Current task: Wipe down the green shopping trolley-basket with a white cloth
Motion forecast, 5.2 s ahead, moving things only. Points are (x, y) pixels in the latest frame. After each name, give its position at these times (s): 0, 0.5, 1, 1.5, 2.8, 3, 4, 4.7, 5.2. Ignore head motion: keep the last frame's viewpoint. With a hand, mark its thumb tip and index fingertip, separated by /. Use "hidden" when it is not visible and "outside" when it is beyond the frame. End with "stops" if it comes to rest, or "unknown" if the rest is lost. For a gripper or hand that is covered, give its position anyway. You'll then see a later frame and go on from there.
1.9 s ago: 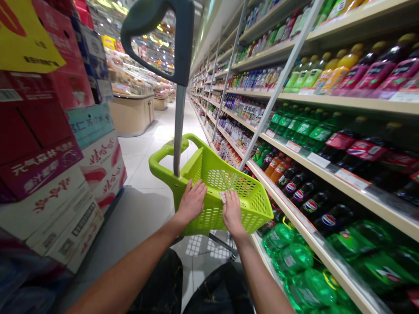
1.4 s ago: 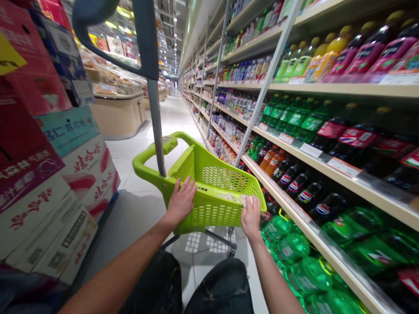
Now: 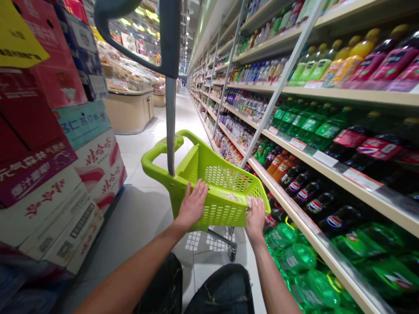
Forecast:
white cloth: (251, 201) (245, 200) (246, 201) (259, 203) (193, 175) (179, 174) (170, 134) (172, 172) (186, 180)
left hand: (202, 202)/(208, 186) (204, 204)/(209, 187) (207, 206)/(214, 190) (207, 205)/(214, 190) (169, 187)/(171, 170) (159, 183)/(164, 167) (156, 184)/(159, 164) (159, 185)/(160, 165) (160, 188)/(164, 167)
right hand: (251, 210)/(248, 197) (245, 207)/(241, 195) (245, 206)/(240, 195) (260, 212)/(254, 199) (195, 192)/(188, 177) (181, 186)/(171, 173) (171, 158)/(156, 148) (172, 183)/(162, 175) (189, 188)/(181, 177)

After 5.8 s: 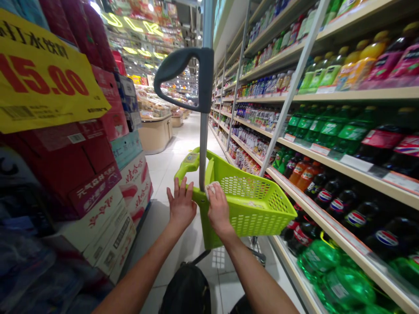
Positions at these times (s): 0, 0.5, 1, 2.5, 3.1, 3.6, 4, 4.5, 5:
green shopping trolley: (232, 196) (235, 196) (234, 196) (236, 186) (231, 180) (227, 182) (226, 187) (235, 187) (235, 185)
white cloth: (213, 187) (224, 191) (221, 191) (230, 192) (220, 190) (229, 189) (253, 187) (260, 188) (251, 193)
left hand: (191, 200)/(193, 184) (195, 202)/(200, 186) (197, 203)/(202, 187) (212, 202)/(216, 187) (206, 200)/(214, 184) (219, 185)/(220, 179) (225, 185)/(224, 179) (231, 187)/(234, 184) (255, 192)/(258, 187)
right hand: (216, 201)/(209, 188) (222, 202)/(215, 189) (221, 204)/(215, 190) (228, 206)/(222, 191) (228, 201)/(218, 189) (237, 193)/(227, 186) (258, 194)/(250, 182) (260, 195)/(252, 184) (253, 199)/(262, 176)

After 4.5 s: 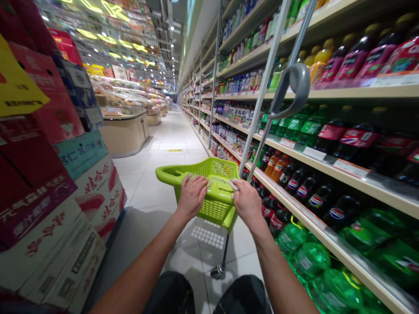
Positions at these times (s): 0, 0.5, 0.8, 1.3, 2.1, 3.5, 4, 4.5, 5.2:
white cloth: (234, 185) (225, 190) (221, 186) (219, 181) (192, 174) (230, 182) (228, 181) (234, 183) (205, 174)
left hand: (205, 187)/(209, 183) (228, 189)/(231, 184) (212, 192)/(217, 184) (212, 188)/(218, 181) (184, 180)/(189, 174) (228, 189)/(232, 183) (225, 191)/(231, 185) (232, 192)/(236, 187) (207, 180)/(212, 175)
right hand: (234, 192)/(227, 181) (227, 197)/(234, 173) (238, 194)/(242, 176) (232, 194)/(234, 178) (233, 192)/(232, 185) (236, 196)/(235, 185) (238, 194)/(245, 178) stops

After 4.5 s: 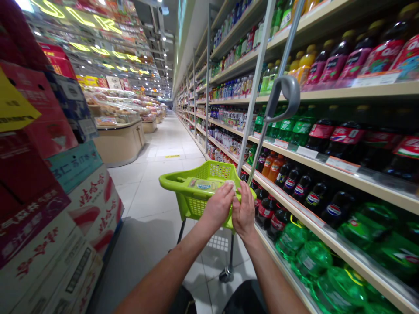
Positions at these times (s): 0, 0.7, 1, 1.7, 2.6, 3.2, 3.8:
green shopping trolley: (209, 189) (211, 190) (210, 188) (212, 189) (221, 191) stops
white cloth: (230, 187) (201, 179) (224, 185) (201, 179) (208, 179) (212, 185) (205, 186)
left hand: (228, 195)/(232, 190) (203, 185)/(207, 180) (221, 195)/(226, 189) (201, 188)/(206, 182) (208, 184)/(209, 182) (209, 188)/(213, 185) (204, 187)/(207, 188)
right hand: (235, 197)/(241, 181) (234, 197)/(238, 182) (235, 198)/(239, 183) (231, 199)/(233, 185) (238, 197)/(238, 188) (230, 200)/(229, 191) (225, 202)/(224, 190)

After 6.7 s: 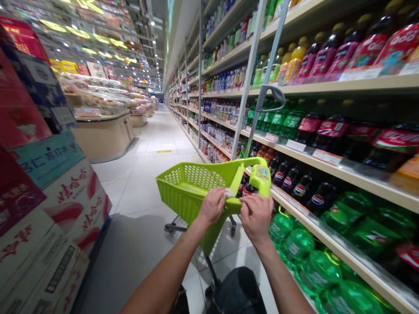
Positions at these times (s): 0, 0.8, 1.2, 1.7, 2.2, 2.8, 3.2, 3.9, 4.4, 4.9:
green shopping trolley: (209, 192) (204, 203) (205, 207) (209, 209) (210, 209) (209, 210) (211, 209) stops
white cloth: (227, 194) (223, 196) (215, 202) (193, 204) (176, 201) (222, 219) (275, 208) (258, 217) (258, 215) (241, 206)
left hand: (222, 196)/(226, 194) (220, 205)/(223, 197) (210, 210)/(214, 201) (186, 211)/(192, 203) (173, 207)/(178, 201) (211, 213)/(230, 210) (200, 220)/(197, 204) (199, 226)/(200, 205) (199, 227)/(201, 207) (193, 229)/(195, 208)
right hand: (243, 203)/(239, 201) (235, 206)/(232, 198) (234, 210)/(233, 200) (215, 219)/(213, 208) (218, 221)/(216, 209) (217, 230)/(223, 207) (265, 223)/(262, 210) (259, 230)/(249, 220) (255, 232)/(245, 222) (236, 227)/(227, 219)

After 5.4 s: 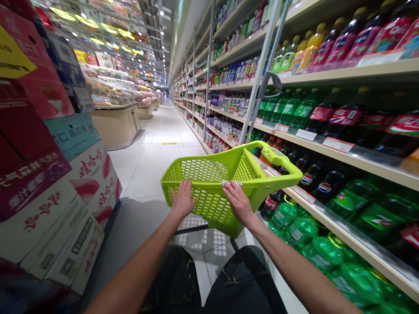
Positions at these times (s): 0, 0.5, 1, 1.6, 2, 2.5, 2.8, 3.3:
white cloth: (230, 184) (212, 184) (195, 216) (182, 209) (169, 182) (180, 191) (186, 183) (205, 185)
left hand: (195, 199)/(193, 182) (180, 199)/(182, 183) (196, 207)/(198, 204) (181, 205)/(182, 202) (153, 203)/(154, 197) (161, 202)/(164, 193) (169, 206)/(171, 194) (184, 208)/(187, 192)
right hand: (230, 200)/(220, 193) (210, 204)/(201, 197) (198, 201)/(192, 199) (189, 211)/(182, 199) (170, 196)/(163, 193) (178, 202)/(172, 199) (188, 198)/(180, 193) (206, 197)/(198, 191)

